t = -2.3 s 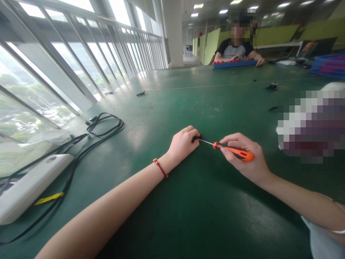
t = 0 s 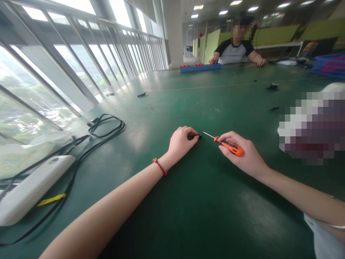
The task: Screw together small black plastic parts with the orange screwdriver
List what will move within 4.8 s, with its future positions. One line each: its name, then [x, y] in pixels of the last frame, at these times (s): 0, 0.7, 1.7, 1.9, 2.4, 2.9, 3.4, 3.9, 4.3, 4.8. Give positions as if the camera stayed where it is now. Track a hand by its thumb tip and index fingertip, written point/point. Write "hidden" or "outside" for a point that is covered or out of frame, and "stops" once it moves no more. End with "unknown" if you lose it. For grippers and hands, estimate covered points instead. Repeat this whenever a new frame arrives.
orange and black screwdriver: [226, 145] [223, 147] [233, 148] [233, 147] [232, 147] [231, 143] [232, 146] [232, 145] [228, 145] [225, 146]
right hand: [220, 148]/[219, 143] [218, 152]/[217, 145] [228, 148]/[224, 148] [227, 147]/[223, 148] [227, 148]/[224, 148] [227, 145]/[228, 138] [225, 146]/[227, 138] [225, 146]/[221, 143] [220, 147]/[218, 143] [218, 150]/[216, 144]

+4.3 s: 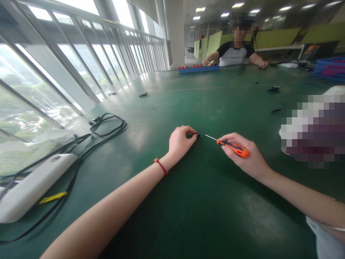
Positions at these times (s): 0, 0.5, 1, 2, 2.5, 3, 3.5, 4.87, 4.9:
orange and black screwdriver: [230, 146] [227, 147] [224, 148] [224, 149] [223, 149] [227, 148] [235, 148] [235, 145] [235, 142]
small black plastic part: [194, 135] [195, 138] [139, 131] [117, 142] [117, 143] [181, 139] [192, 139] stops
left hand: [195, 135]/[195, 135] [197, 141]/[198, 141] [141, 134]/[141, 134] [116, 143]/[114, 142] [117, 145]/[115, 142] [182, 140]/[183, 139] [195, 140]/[197, 139] [197, 142]/[199, 142] [197, 142]/[199, 142]
right hand: [222, 148]/[220, 144] [219, 151]/[217, 145] [217, 153]/[215, 146] [216, 155]/[214, 147] [216, 155]/[214, 147] [220, 152]/[217, 148] [228, 149]/[226, 148] [228, 144]/[231, 139] [228, 145]/[233, 136]

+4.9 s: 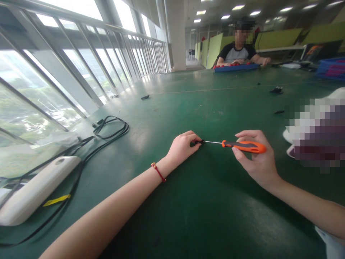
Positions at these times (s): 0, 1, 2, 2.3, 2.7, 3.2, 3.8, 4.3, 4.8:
orange and black screwdriver: [238, 145] [239, 150] [238, 150] [238, 150] [233, 151] [237, 157] [241, 152] [238, 155] [238, 154]
right hand: [232, 148]/[236, 139] [231, 150]/[235, 140] [232, 150]/[234, 142] [230, 149]/[233, 143] [230, 152]/[229, 148] [233, 153]/[228, 158] [234, 152]/[232, 154] [233, 154]/[231, 158] [230, 155]/[232, 144]

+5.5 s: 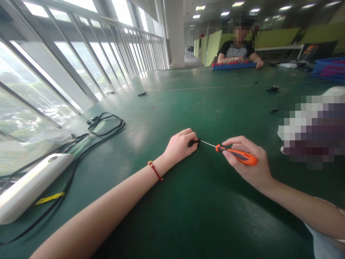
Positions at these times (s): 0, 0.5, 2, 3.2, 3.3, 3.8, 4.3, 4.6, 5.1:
orange and black screwdriver: [232, 153] [233, 148] [231, 153] [232, 153] [230, 146] [231, 148] [231, 153] [231, 153] [219, 147]
right hand: [223, 152]/[226, 144] [224, 152]/[228, 139] [222, 152]/[225, 143] [224, 153]/[225, 143] [224, 153]/[227, 140] [224, 152]/[227, 140] [223, 154]/[224, 143] [221, 154]/[218, 145] [212, 157]/[209, 143]

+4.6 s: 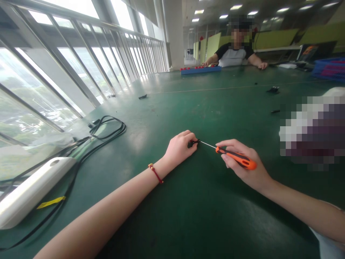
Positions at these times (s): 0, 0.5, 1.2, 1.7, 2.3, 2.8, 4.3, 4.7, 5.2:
orange and black screwdriver: [232, 155] [220, 149] [218, 152] [217, 152] [217, 152] [217, 152] [217, 152] [217, 149] [227, 137]
small black plastic part: [194, 142] [191, 140] [191, 139] [193, 143] [184, 136] [119, 141] [118, 140] [115, 141] [118, 142]
left hand: [195, 144]/[196, 145] [194, 140]/[195, 140] [193, 140]/[194, 140] [195, 145]/[197, 144] [186, 137]/[188, 137] [121, 141]/[120, 139] [120, 141]/[117, 140] [118, 140]/[118, 140] [121, 141]/[122, 141]
right hand: [222, 156]/[219, 147] [213, 159]/[210, 145] [211, 167]/[209, 140] [209, 171]/[207, 138] [213, 170]/[206, 145] [212, 169]/[208, 148] unknown

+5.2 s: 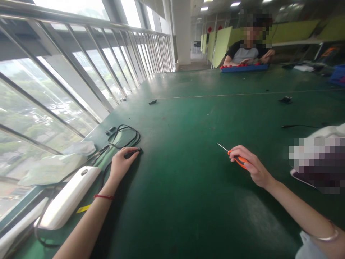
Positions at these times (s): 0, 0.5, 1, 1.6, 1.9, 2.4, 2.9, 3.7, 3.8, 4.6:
orange and black screwdriver: [237, 158] [229, 135] [222, 126] [221, 130] [220, 131] [221, 130] [219, 129] [221, 130] stops
small black plastic part: [135, 152] [198, 149] [204, 148] stops
left hand: [138, 152]/[138, 150] [199, 151]/[201, 150] [206, 150]/[208, 148] stops
right hand: [242, 161]/[231, 162] [228, 123]/[225, 137] [217, 122]/[222, 125] [218, 121]/[222, 128] [217, 121]/[221, 129] [219, 121]/[223, 128] [218, 126]/[218, 123] [219, 122]/[220, 124] [219, 120]/[221, 126] [219, 125]/[221, 124]

